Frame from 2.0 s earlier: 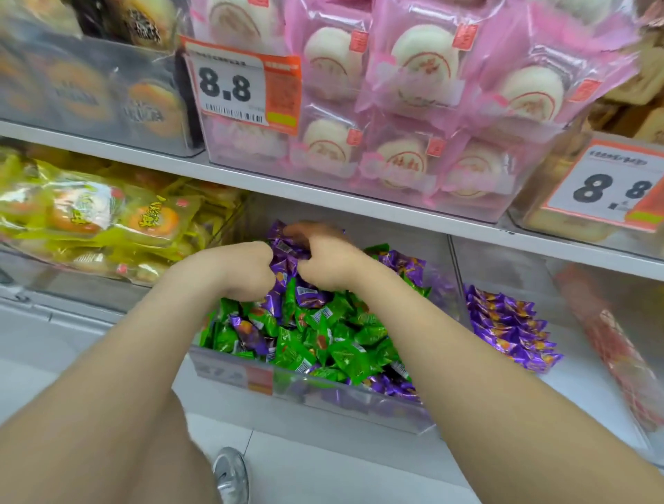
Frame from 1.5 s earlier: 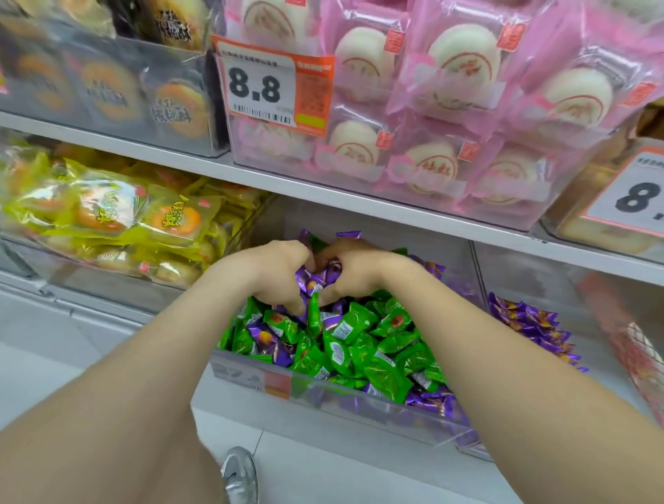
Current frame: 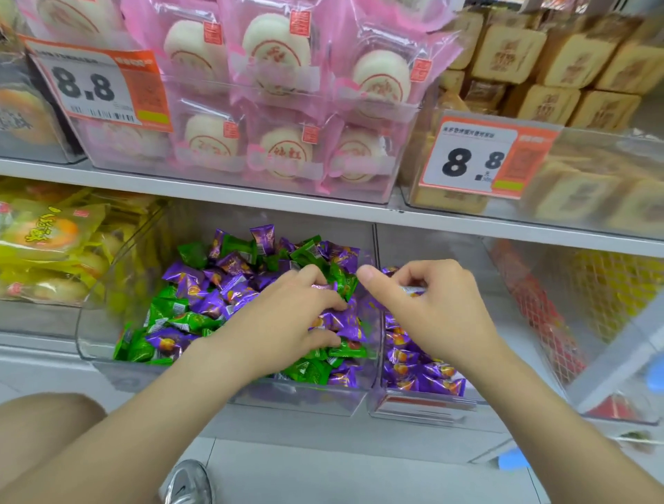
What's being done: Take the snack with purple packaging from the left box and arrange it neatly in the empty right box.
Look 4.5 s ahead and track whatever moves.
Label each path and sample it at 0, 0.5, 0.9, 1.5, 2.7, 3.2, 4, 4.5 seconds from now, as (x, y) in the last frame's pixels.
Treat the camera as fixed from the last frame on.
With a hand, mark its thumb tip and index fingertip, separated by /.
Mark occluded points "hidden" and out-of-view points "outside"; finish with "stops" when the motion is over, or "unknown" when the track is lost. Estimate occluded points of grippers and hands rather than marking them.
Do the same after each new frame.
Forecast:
purple snack packet: (350, 324) (422, 283) (489, 334) (471, 342) (470, 328) stops
purple snack packet: hidden (386, 282) (445, 318) (447, 319) (495, 344) (476, 353) (473, 346) (471, 342)
purple snack packet: (325, 321) (369, 327) (413, 334) (418, 341) (457, 345) (448, 348) (476, 367) (483, 366)
left hand: (347, 339)/(352, 301) (383, 284)/(394, 273) (441, 336)/(459, 301) (444, 348)/(462, 301) (465, 353)/(450, 338) (456, 356)/(442, 345) (488, 379)/(455, 352) (437, 346)/(426, 352)
right hand: (365, 267)/(394, 305) (426, 302)/(424, 303) (497, 347)/(497, 333) (479, 344)/(483, 333) (502, 350)/(494, 337) (482, 360)/(478, 344) (482, 355)/(470, 355) (497, 374)/(487, 362)

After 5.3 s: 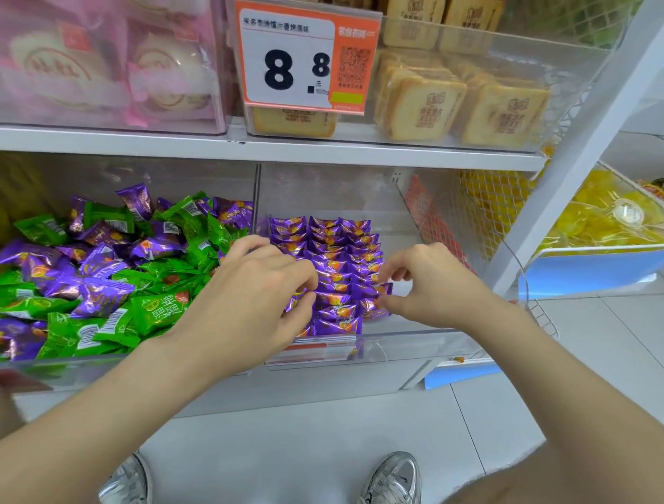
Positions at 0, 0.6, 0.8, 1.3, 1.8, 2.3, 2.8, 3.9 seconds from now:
purple snack packet: hidden (151, 248) (151, 248) (149, 257) (179, 223) (251, 241) (382, 298) (380, 320)
purple snack packet: hidden hidden (114, 288) (108, 263) (125, 238) (185, 251) (290, 266) (313, 297)
left hand: (313, 295)/(310, 295) (123, 282)/(116, 247) (102, 311)/(117, 276) (95, 284)/(116, 251) (130, 218)/(152, 223) (226, 242)/(219, 259) (314, 283)/(306, 250) (344, 321)/(333, 292)
right hand: (378, 297)/(381, 284) (203, 263)/(184, 250) (166, 250)/(148, 228) (147, 255)/(147, 250) (159, 246)/(166, 215) (253, 246)/(253, 222) (389, 307)/(388, 292) (373, 250)/(370, 275)

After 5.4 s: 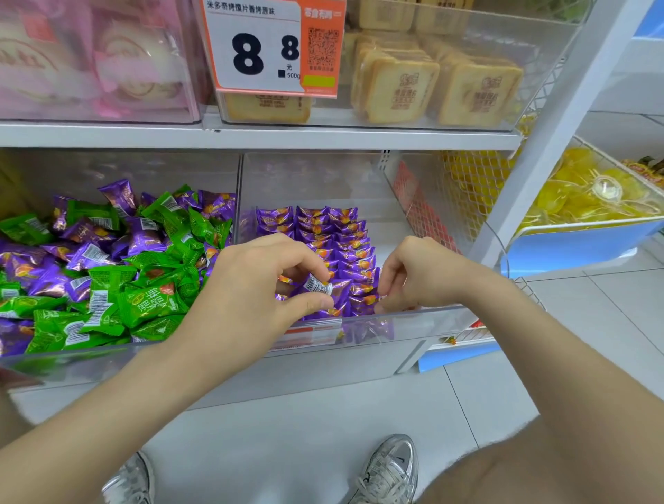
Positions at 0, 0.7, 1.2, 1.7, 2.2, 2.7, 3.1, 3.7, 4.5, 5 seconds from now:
purple snack packet: (314, 286) (401, 276) (377, 309) (378, 307) (373, 309) (371, 306) (364, 308) stops
purple snack packet: hidden hidden hidden hidden hidden hidden hidden hidden (62, 264) (82, 245)
left hand: (331, 302)/(327, 281) (341, 287)/(348, 289) (350, 300)/(339, 313) (361, 311)/(349, 310) (355, 310)/(347, 309) (362, 307)/(351, 306) (341, 263)/(332, 277) (13, 293)/(20, 290) (22, 343)/outside (27, 263)/(32, 244)
right hand: (380, 308)/(387, 301) (395, 276)/(391, 270) (395, 313)/(386, 306) (393, 309)/(382, 298) (402, 309)/(385, 299) (380, 326)/(391, 298) (352, 290)/(380, 288) (142, 273)/(139, 272) (75, 261)/(71, 254) (88, 246)/(80, 246)

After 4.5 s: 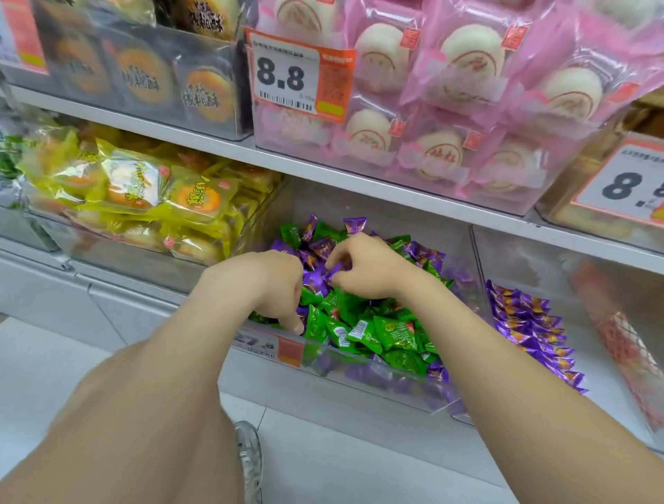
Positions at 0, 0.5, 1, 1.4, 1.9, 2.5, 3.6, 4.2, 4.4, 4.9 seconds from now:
purple snack packet: (327, 274) (352, 267) (413, 273) (456, 280) (572, 311) (603, 315) (566, 317) (568, 314) (568, 313) (585, 315)
purple snack packet: hidden hidden hidden (410, 273) (504, 320) (561, 336) (563, 323) (563, 316) stops
purple snack packet: hidden hidden hidden (428, 253) (523, 291) hidden (583, 313) (584, 306) stops
left hand: (305, 329)/(285, 313) (315, 269)/(313, 254) (345, 274)/(342, 263) (449, 291)/(437, 253) (525, 324)/(535, 284) (524, 330)/(581, 308) (565, 344)/(584, 299) (571, 335)/(604, 301) (572, 337)/(605, 304) (567, 339)/(599, 304)
right hand: (339, 277)/(332, 268) (359, 271)/(348, 267) (424, 276)/(410, 258) (463, 274)/(466, 248) (586, 296)/(582, 281) (605, 319)/(599, 308) (568, 322)/(572, 308) (578, 319)/(571, 314) (572, 320)/(570, 314) (600, 295)/(599, 309)

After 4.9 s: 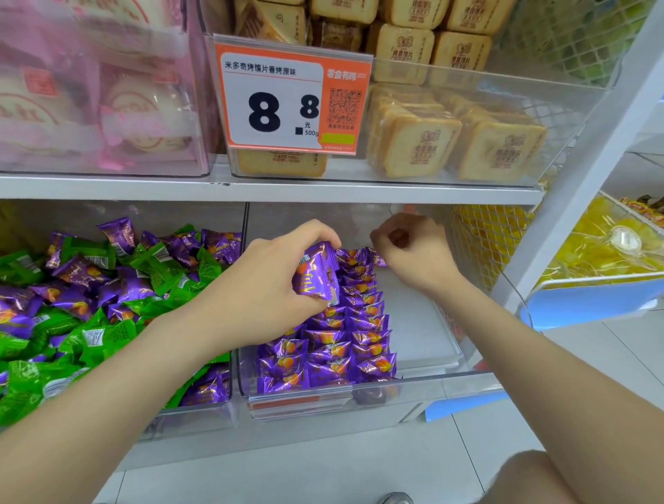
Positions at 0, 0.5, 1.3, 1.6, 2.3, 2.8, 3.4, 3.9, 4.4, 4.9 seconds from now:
purple snack packet: (316, 274) (375, 254) (381, 259) (381, 262) stops
purple snack packet: (328, 257) (318, 265) (330, 274) (330, 275) (329, 275) (329, 276) (330, 269) (386, 270) (395, 265) (387, 267)
purple snack packet: hidden (323, 289) (330, 296) (328, 296) (328, 296) (328, 297) (331, 293) (355, 285) (349, 285) (343, 293)
left hand: (327, 297)/(341, 251) (337, 291)/(348, 241) (340, 295)/(330, 261) (340, 294)/(329, 260) (339, 294)/(330, 260) (339, 296)/(330, 262) (344, 302)/(328, 259) (359, 299)/(369, 266) (360, 294)/(359, 265) (351, 297)/(352, 279)
right hand: (382, 234)/(385, 247) (381, 255)/(379, 257) (399, 263)/(386, 258) (388, 266)/(384, 258) (386, 267)/(380, 256) (393, 268)/(381, 257) (379, 244)/(374, 246) (382, 260)/(380, 264) (387, 279)/(387, 258) (398, 279)/(404, 273)

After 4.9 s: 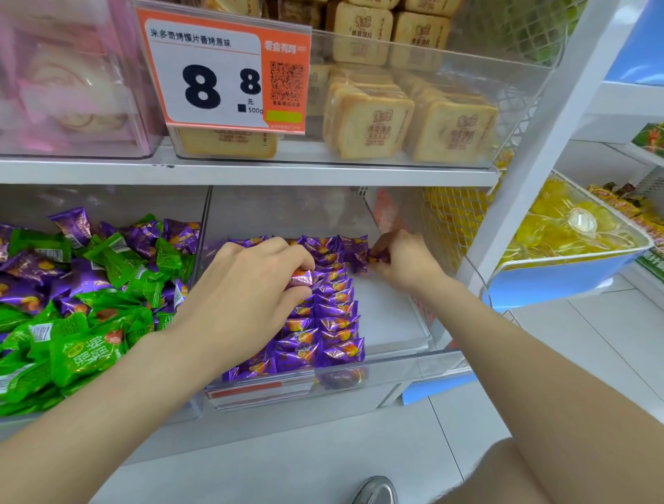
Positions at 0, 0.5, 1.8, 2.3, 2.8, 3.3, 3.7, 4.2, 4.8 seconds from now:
purple snack packet: (302, 277) (300, 279) (372, 274) (365, 270) (365, 269) (363, 272) stops
left hand: (313, 282)/(315, 264) (314, 283)/(316, 267) (319, 319)/(315, 333) (314, 327)/(312, 342) (315, 327)/(311, 342) (308, 316)/(306, 323) (80, 282)/(66, 306) outside (34, 320)/(40, 252)
right hand: (368, 266)/(375, 259) (360, 263)/(359, 257) (378, 274)/(368, 266) (362, 277)/(358, 263) (359, 275)/(356, 265) (348, 250)/(338, 250) (124, 314)/(109, 309) (30, 287)/(50, 279) (59, 280)/(61, 265)

